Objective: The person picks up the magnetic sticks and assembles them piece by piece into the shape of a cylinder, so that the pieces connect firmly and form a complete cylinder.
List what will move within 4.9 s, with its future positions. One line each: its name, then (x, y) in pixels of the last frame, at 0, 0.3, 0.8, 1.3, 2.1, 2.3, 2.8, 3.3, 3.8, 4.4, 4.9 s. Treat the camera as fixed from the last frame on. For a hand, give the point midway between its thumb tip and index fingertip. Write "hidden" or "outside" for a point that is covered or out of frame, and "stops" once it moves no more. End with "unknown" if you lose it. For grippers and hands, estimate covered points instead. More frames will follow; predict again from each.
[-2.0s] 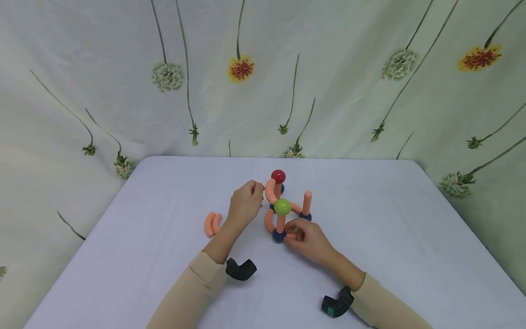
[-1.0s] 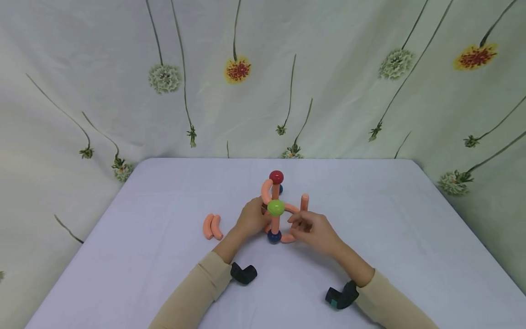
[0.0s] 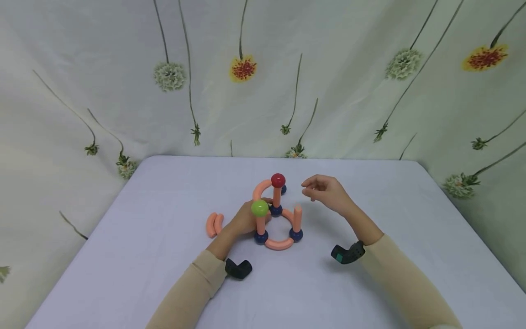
dark blue magnetic ball: (284, 189) (284, 189) (284, 189) (284, 189) (285, 190) (287, 192) (294, 190) (297, 191) (297, 196) (299, 204) (298, 204)
right hand: (292, 188) (286, 184) (280, 188) (273, 187) (274, 191) (277, 191) (283, 190) (288, 192) (288, 196) (289, 205) (281, 223)

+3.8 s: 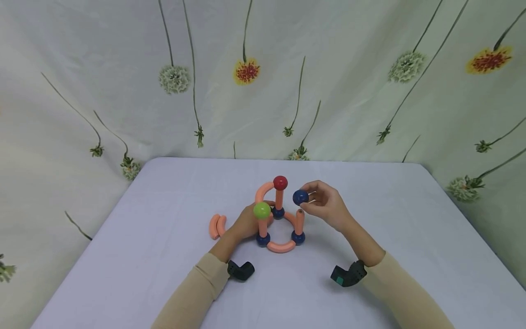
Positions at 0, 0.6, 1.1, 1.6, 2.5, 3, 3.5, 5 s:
magnetic stick and ball frame: (278, 218) (278, 217) (279, 218) (279, 218) (282, 217) (283, 217) (284, 214) (287, 211)
dark blue magnetic ball: (300, 197) (302, 206) (301, 206) (300, 207) (302, 216) (301, 214) (299, 213) (293, 210)
left hand: (264, 207) (263, 208) (263, 208) (265, 209) (276, 211) (272, 204) (253, 209) (217, 219)
right hand: (291, 198) (292, 207) (284, 224) (285, 233) (289, 234) (292, 236) (291, 237) (287, 239)

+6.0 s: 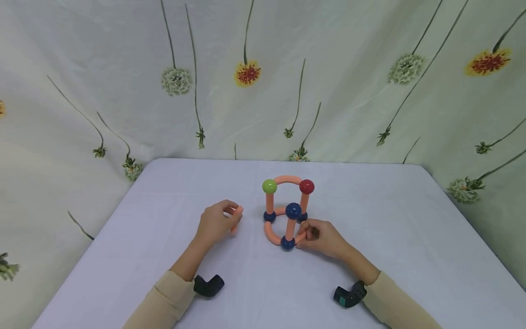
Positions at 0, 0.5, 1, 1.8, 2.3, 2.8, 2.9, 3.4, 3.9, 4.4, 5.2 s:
curved peach magnetic stick: (236, 219) (247, 217) (255, 212) (260, 205) (266, 202) (273, 204) (274, 203) (275, 203) (274, 203) (274, 203) (272, 195)
left hand: (230, 211) (239, 209) (247, 202) (252, 195) (254, 194) (260, 193) (261, 193) (260, 191) (256, 204) (262, 212) (266, 208)

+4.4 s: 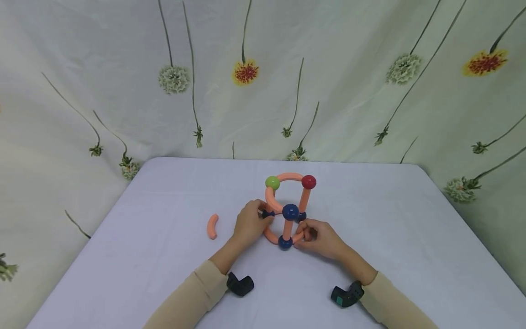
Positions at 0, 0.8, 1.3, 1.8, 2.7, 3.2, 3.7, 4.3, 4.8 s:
dark blue magnetic ball: (290, 212) (284, 209) (276, 208) (272, 207) (272, 207) (273, 206) (269, 201) (267, 194) (268, 187)
curved peach magnetic stick: (272, 202) (270, 195) (267, 190) (266, 188) (267, 187) (267, 187) (270, 183) (278, 177) (284, 176)
left hand: (260, 211) (264, 208) (264, 204) (263, 205) (255, 213) (261, 232) (260, 226) (258, 217) (259, 211)
right hand: (285, 238) (283, 239) (277, 241) (276, 243) (292, 224) (290, 225) (289, 225) (286, 229) (281, 233)

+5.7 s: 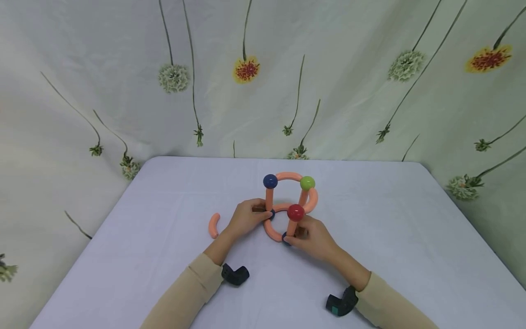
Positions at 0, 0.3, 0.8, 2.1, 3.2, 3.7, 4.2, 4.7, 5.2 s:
curved peach magnetic stick: (213, 226) (213, 226) (213, 226) (213, 226) (223, 218) (240, 212) (254, 208) (264, 206) (266, 203)
left hand: (261, 208) (261, 208) (260, 209) (204, 214) (215, 210) (230, 205) (244, 200) (254, 199) (256, 196)

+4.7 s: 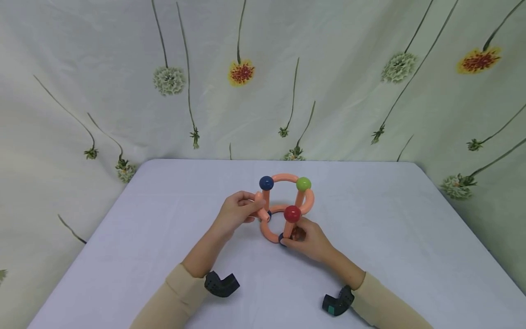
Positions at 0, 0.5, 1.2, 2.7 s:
curved peach magnetic stick: (261, 207) (262, 205) (264, 202) (270, 202)

